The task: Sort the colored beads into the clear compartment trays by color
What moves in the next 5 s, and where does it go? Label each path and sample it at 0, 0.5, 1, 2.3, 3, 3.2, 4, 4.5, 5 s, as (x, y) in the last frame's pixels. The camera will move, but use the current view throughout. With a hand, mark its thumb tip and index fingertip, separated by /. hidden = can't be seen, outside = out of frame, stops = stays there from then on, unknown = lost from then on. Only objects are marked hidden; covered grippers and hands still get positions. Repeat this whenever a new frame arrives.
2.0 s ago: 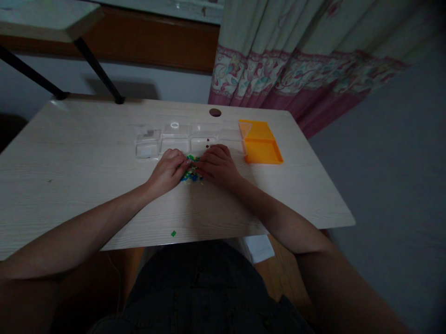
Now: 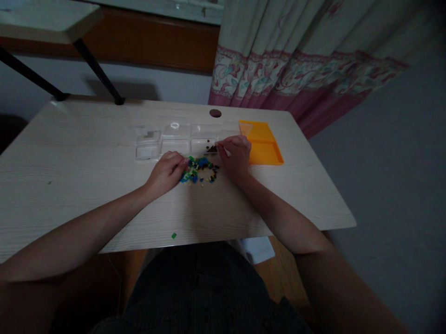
left hand: (187, 161)/(186, 171) (188, 165)/(192, 162) (190, 167)/(192, 162) (190, 166)/(189, 167) (192, 166)/(189, 172) (192, 166)/(189, 173) (192, 167)/(190, 173) (191, 168)/(192, 171) (192, 168)/(195, 169)
right hand: (218, 145)/(217, 146) (217, 146)/(216, 147) (216, 146)/(216, 147) (212, 149)/(211, 150) (196, 174)/(192, 169) (196, 174)/(192, 170) (196, 172)/(194, 169) (197, 171)/(194, 167) (202, 164)/(200, 161)

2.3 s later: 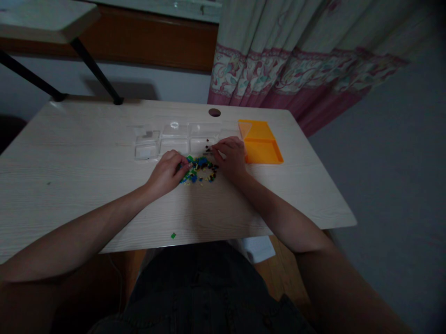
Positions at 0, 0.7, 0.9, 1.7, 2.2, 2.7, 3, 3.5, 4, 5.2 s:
black bead: hidden hidden hidden hidden (194, 165) (198, 159) (211, 144) hidden hidden hidden
left hand: (190, 165)/(188, 167) (191, 166)/(189, 172) (191, 166)/(188, 173) (191, 166)/(189, 173) (190, 167)/(191, 171) (191, 167)/(195, 168) (191, 167)/(196, 166) (191, 167)/(196, 166) (187, 172)/(194, 169) (191, 176)/(192, 173)
right hand: (212, 149)/(211, 150) (195, 173)/(191, 169) (195, 173)/(192, 169) (195, 172)/(193, 168) (197, 170)/(193, 167) (201, 163)/(199, 161) (213, 148)/(211, 147) stops

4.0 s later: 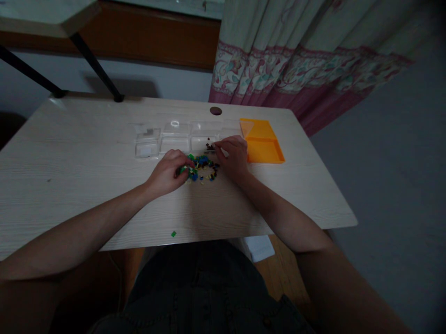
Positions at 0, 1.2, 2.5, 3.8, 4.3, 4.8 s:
green bead: (174, 234) (174, 234) (174, 234) (174, 234) (179, 230) (194, 212)
black bead: hidden hidden (193, 166) (214, 148) hidden hidden
left hand: (188, 171)/(194, 168) (192, 175)/(193, 171) (192, 167)/(192, 167) (179, 228)/(188, 215) (179, 233)/(185, 225) (196, 217)/(197, 214)
right hand: (215, 146)/(214, 146) (214, 147)/(212, 147) (197, 172)/(194, 168) (216, 151)/(214, 150) (219, 145)/(218, 144) (220, 144)/(218, 139)

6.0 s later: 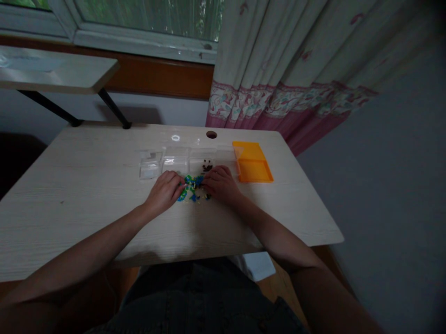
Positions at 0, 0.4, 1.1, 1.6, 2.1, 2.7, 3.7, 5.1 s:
black bead: hidden hidden (199, 168) (201, 169) (204, 166) (210, 161) hidden hidden
left hand: (186, 186)/(184, 185) (193, 176)/(192, 177) (177, 166)/(176, 168) (176, 166)/(174, 167) (182, 173)/(186, 167) (178, 172)/(176, 172) (183, 178)/(173, 186) (192, 189)/(194, 185)
right hand: (204, 186)/(201, 183) (205, 183)/(202, 181) (202, 170)/(203, 169) (204, 170)/(204, 169) (207, 169)/(206, 168) (213, 164)/(213, 163) (211, 166)/(211, 164) (210, 167)/(209, 166)

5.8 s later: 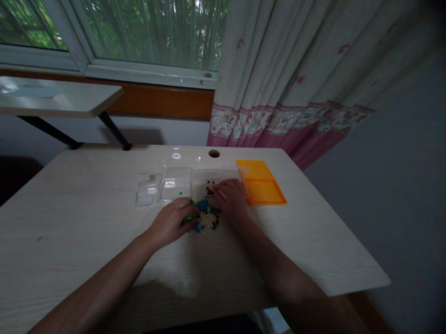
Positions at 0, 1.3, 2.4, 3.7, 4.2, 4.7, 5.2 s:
black bead: hidden hidden hidden (194, 208) (200, 196) (214, 186) hidden
left hand: (197, 219)/(199, 216) (196, 219)/(198, 218) (195, 213)/(198, 213) (192, 207)/(194, 197) (189, 204)/(192, 199) (188, 204)/(191, 200) (190, 210)/(196, 203)
right hand: (214, 189)/(212, 189) (213, 190)/(212, 189) (213, 190)/(211, 190) (195, 212)/(194, 209) (204, 198)/(202, 196) (215, 187)/(215, 186) (214, 188)/(214, 187)

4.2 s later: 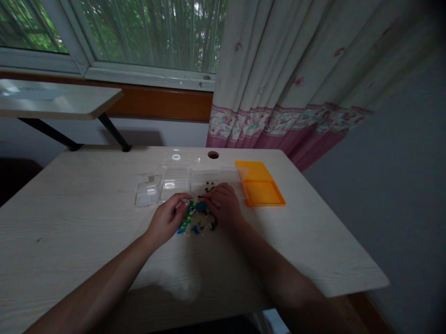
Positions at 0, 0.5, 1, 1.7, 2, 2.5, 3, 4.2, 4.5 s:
black bead: (199, 197) (213, 187) hidden hidden hidden hidden hidden hidden hidden
left hand: (188, 205)/(191, 200) (187, 205)/(190, 201) (189, 211)/(195, 204) (185, 212)/(192, 208) (186, 214)/(193, 209) (188, 214)/(192, 209) (189, 213)/(191, 210) (193, 208)/(191, 207) (191, 206)/(191, 201)
right hand: (203, 199)/(201, 198) (214, 189)/(214, 187) (213, 190)/(213, 189) (214, 189)/(214, 188) (214, 189)/(213, 189) (214, 189)/(213, 189) (214, 189)/(213, 189) (207, 196)/(205, 196) (199, 208)/(196, 203)

